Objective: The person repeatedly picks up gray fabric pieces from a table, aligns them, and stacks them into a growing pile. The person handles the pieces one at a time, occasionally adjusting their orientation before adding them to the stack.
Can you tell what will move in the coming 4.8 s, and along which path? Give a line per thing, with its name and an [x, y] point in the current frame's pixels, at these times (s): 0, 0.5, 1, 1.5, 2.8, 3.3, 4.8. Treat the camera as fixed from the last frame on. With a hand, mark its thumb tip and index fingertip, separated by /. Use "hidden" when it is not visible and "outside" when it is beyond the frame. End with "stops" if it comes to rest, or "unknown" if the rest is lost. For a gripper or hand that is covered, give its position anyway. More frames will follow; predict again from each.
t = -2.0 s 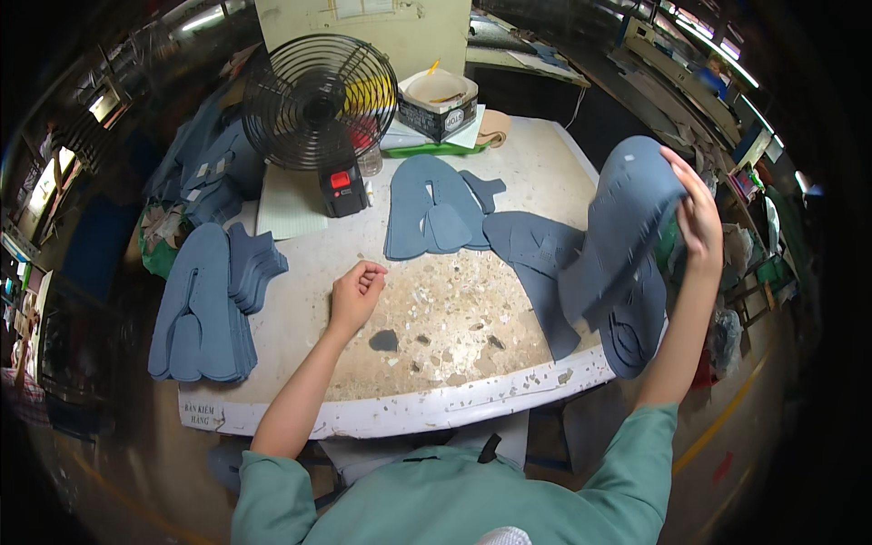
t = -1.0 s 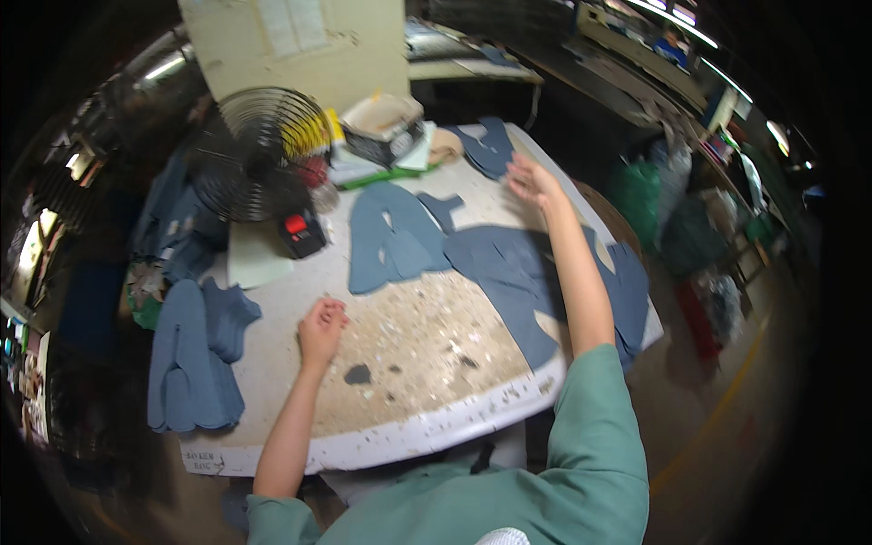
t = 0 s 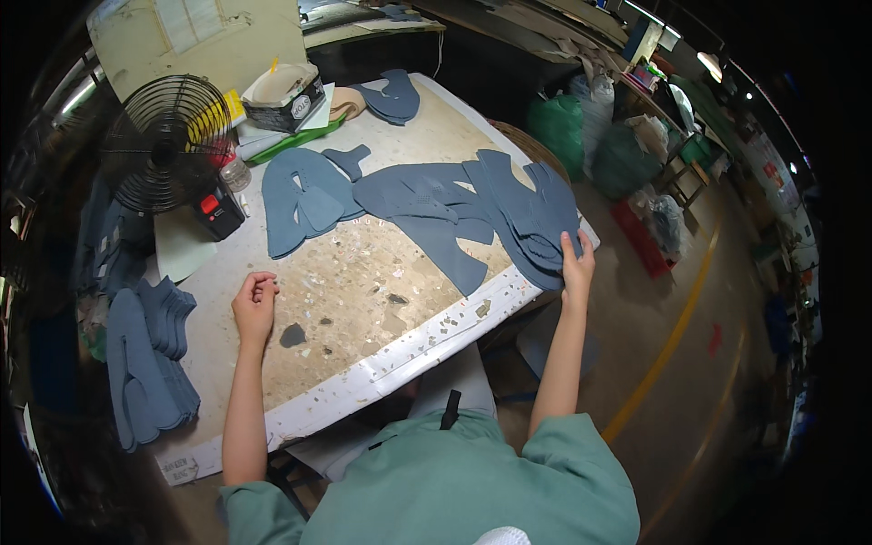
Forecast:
gray U-shaped shoe upper piece: [540, 218] [543, 146] [363, 176] [307, 332] [299, 268] [377, 236] [337, 317]
small perforated gray T-shaped piece: hidden hidden [398, 192] [312, 306] [233, 293] [241, 290] [224, 281]
small perforated gray T-shaped piece: hidden hidden [375, 190] [308, 315] [231, 305] [240, 303] [219, 293]
left hand: [268, 281]/[272, 278] [272, 280]/[276, 278] [240, 269]/[244, 264] [254, 274]/[259, 301] [217, 299]/[205, 309] [243, 293]/[217, 294] [213, 279]/[209, 278]
right hand: [565, 237]/[581, 230] [570, 122]/[588, 102] [427, 124]/[410, 58] [297, 258]/[274, 238] [339, 207]/[337, 198] [414, 164]/[398, 138] [303, 283]/[289, 273]

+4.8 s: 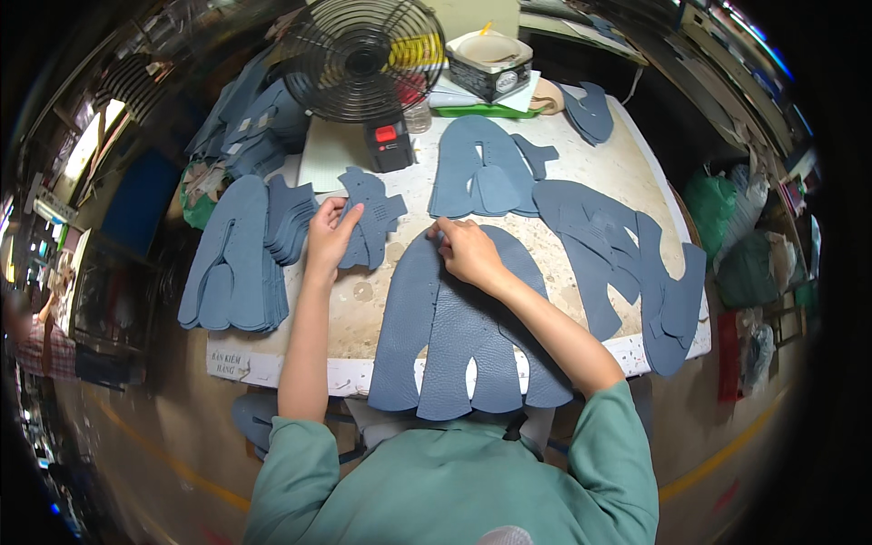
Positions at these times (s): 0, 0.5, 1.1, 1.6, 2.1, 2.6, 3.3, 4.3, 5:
small perforated gray T-shaped piece: [371, 214] [386, 225] [466, 268] [470, 273] [524, 197] [458, 241] [276, 182] [298, 212] [289, 203]
small perforated gray T-shaped piece: [360, 223] [375, 232] [453, 273] [456, 282] [445, 231] [455, 246] [278, 186] [300, 215] hidden
small rounded gray tongue piece: hidden hidden hidden hidden [435, 290] [435, 290] [435, 290] [435, 290] [446, 269]
left hand: [360, 207]/[355, 204] [371, 212]/[371, 211] [453, 286]/[434, 265] [449, 279]/[435, 271] [435, 251]/[427, 218] [444, 258]/[438, 226] [263, 182]/[261, 172] [308, 211]/[316, 194] [470, 291]/[458, 252]
right hand: [448, 251]/[438, 236] [478, 219]/[469, 198] [526, 221]/[525, 208] [488, 272]/[493, 260] [550, 187]/[545, 179] [487, 227]/[483, 223] [510, 210]/[503, 208] [515, 208]/[507, 203] [502, 241]/[487, 227]

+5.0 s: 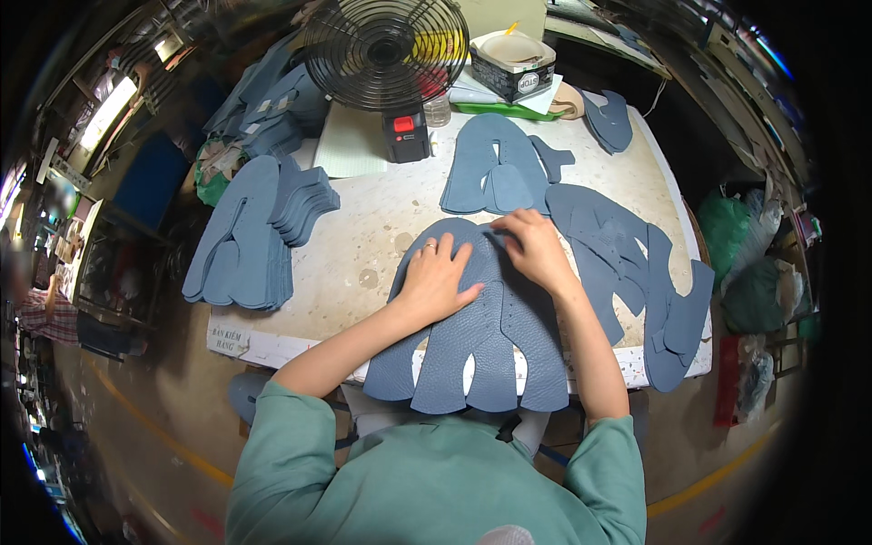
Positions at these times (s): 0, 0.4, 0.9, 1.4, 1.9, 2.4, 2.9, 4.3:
gray U-shaped shoe upper piece: [492, 302] [492, 302] [492, 302] [492, 302] [492, 302] [492, 302] [492, 302] [482, 281]
small rounded gray tongue piece: [452, 262] [408, 210] [447, 258] [450, 264] [241, 230] [223, 272] hidden hidden
small rounded gray tongue piece: hidden [451, 263] [468, 253] [462, 262] [256, 218] [230, 266] [228, 263] [222, 269]
left hand: [475, 287]/[467, 248] [404, 208]/[416, 203] [440, 229]/[470, 236] [457, 245]/[469, 240] [247, 208]/[245, 200] [220, 256]/[213, 250] [229, 258]/[215, 240] [461, 205]/[480, 222]
right hand: [512, 240]/[498, 225] [483, 265]/[464, 241] [487, 234]/[482, 226] [480, 245]/[479, 222] [510, 222]/[500, 208] [518, 214]/[507, 205] [559, 192]/[553, 182] [497, 221]/[483, 227]

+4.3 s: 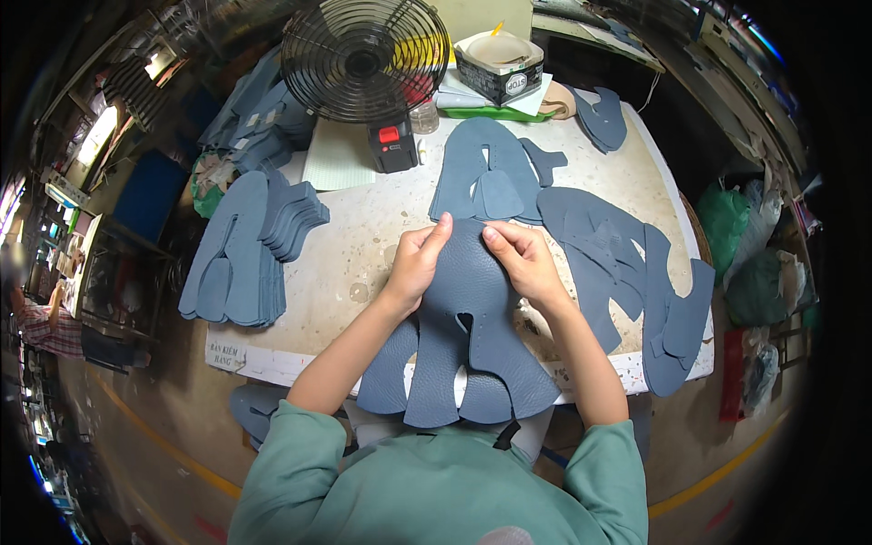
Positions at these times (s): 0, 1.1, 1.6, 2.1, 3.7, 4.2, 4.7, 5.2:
gray U-shaped shoe upper piece: [470, 293] [464, 294] [449, 307] [434, 286] [449, 292] [444, 286] [448, 286] [451, 286]
left hand: [447, 216]/[468, 232] [433, 222]/[453, 252] [448, 222]/[434, 236] [411, 190]/[402, 217] [448, 221]/[453, 238] [426, 204]/[441, 235] [434, 209]/[448, 229] [459, 235]/[467, 229]
right hand: [483, 231]/[470, 237] [496, 223]/[467, 256] [443, 246]/[462, 246] [424, 284]/[432, 281] [498, 244]/[487, 235] [492, 264]/[480, 289] [488, 268]/[487, 294] [471, 212]/[472, 207]

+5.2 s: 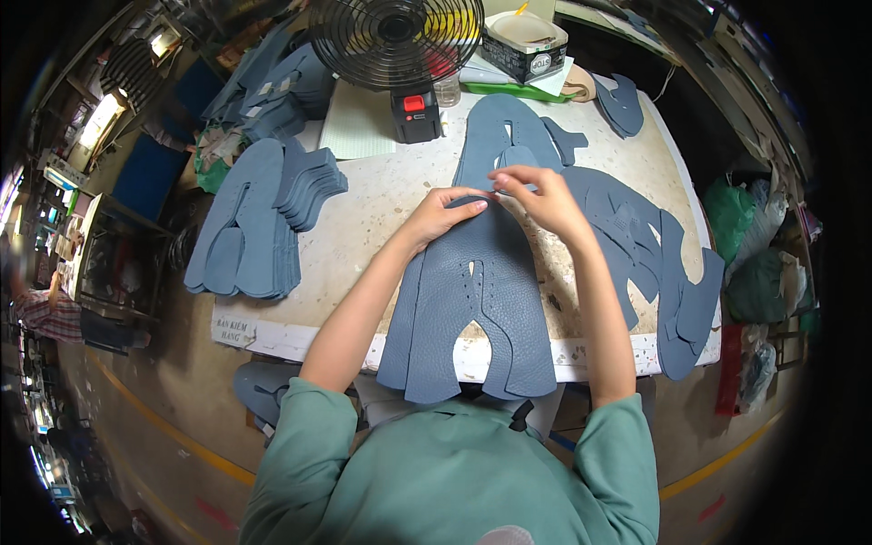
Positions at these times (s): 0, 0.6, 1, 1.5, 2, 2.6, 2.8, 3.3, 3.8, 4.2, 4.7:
gray U-shaped shoe upper piece: [476, 259] [486, 279] [489, 275] [487, 276] [485, 274] [495, 260] [492, 210] stops
gray U-shaped shoe upper piece: [402, 313] [402, 313] [402, 313] [402, 313] [402, 313] [406, 200] [381, 168] [496, 288] [481, 289] [481, 286] [475, 293]
left hand: [483, 208]/[490, 203] [477, 267]/[478, 253] [464, 328]/[458, 320] [440, 398]/[450, 389] [407, 324]/[421, 318] [388, 142]/[369, 179] [314, 116]/[320, 176] [474, 219]/[481, 252] [458, 217]/[482, 246] [453, 220]/[474, 258] [459, 226]/[466, 260]
right hand: [499, 185]/[497, 180] [480, 193]/[486, 201] [479, 191]/[486, 200] [481, 189]/[491, 198] [503, 203]/[509, 207] [534, 233]/[538, 237] [540, 223]/[542, 223] [537, 201]/[516, 222] [509, 222]/[484, 234] [517, 219]/[485, 249] [510, 218]/[483, 245]

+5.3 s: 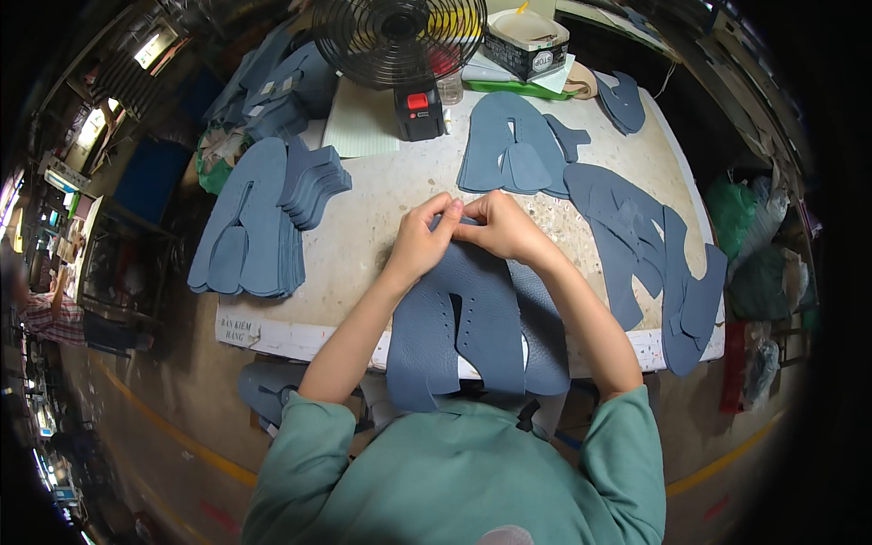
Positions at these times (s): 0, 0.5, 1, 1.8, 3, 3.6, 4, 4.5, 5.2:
gray U-shaped shoe upper piece: [541, 320] [541, 320] [541, 320] [541, 320] [541, 320] [541, 320] [541, 320] [541, 320] [495, 273]
gray U-shaped shoe upper piece: [456, 293] [448, 281] [453, 290] [467, 276] [501, 290] [514, 283] [519, 283] [516, 289] [495, 273]
left hand: [459, 202]/[450, 221] [436, 182]/[425, 212] [434, 182]/[424, 211] [467, 202]/[478, 210] [476, 339]/[473, 324] [464, 396]/[472, 388] [434, 413]/[443, 409] [448, 309]/[436, 268] [429, 274]/[428, 247]
right hand: [452, 230]/[464, 232] [456, 287]/[457, 281] [487, 378]/[520, 384] [555, 370]/[542, 375] [508, 192]/[511, 208] [524, 184]/[529, 198] [532, 201]/[542, 213] [542, 276]/[529, 262] [502, 289]/[489, 269]

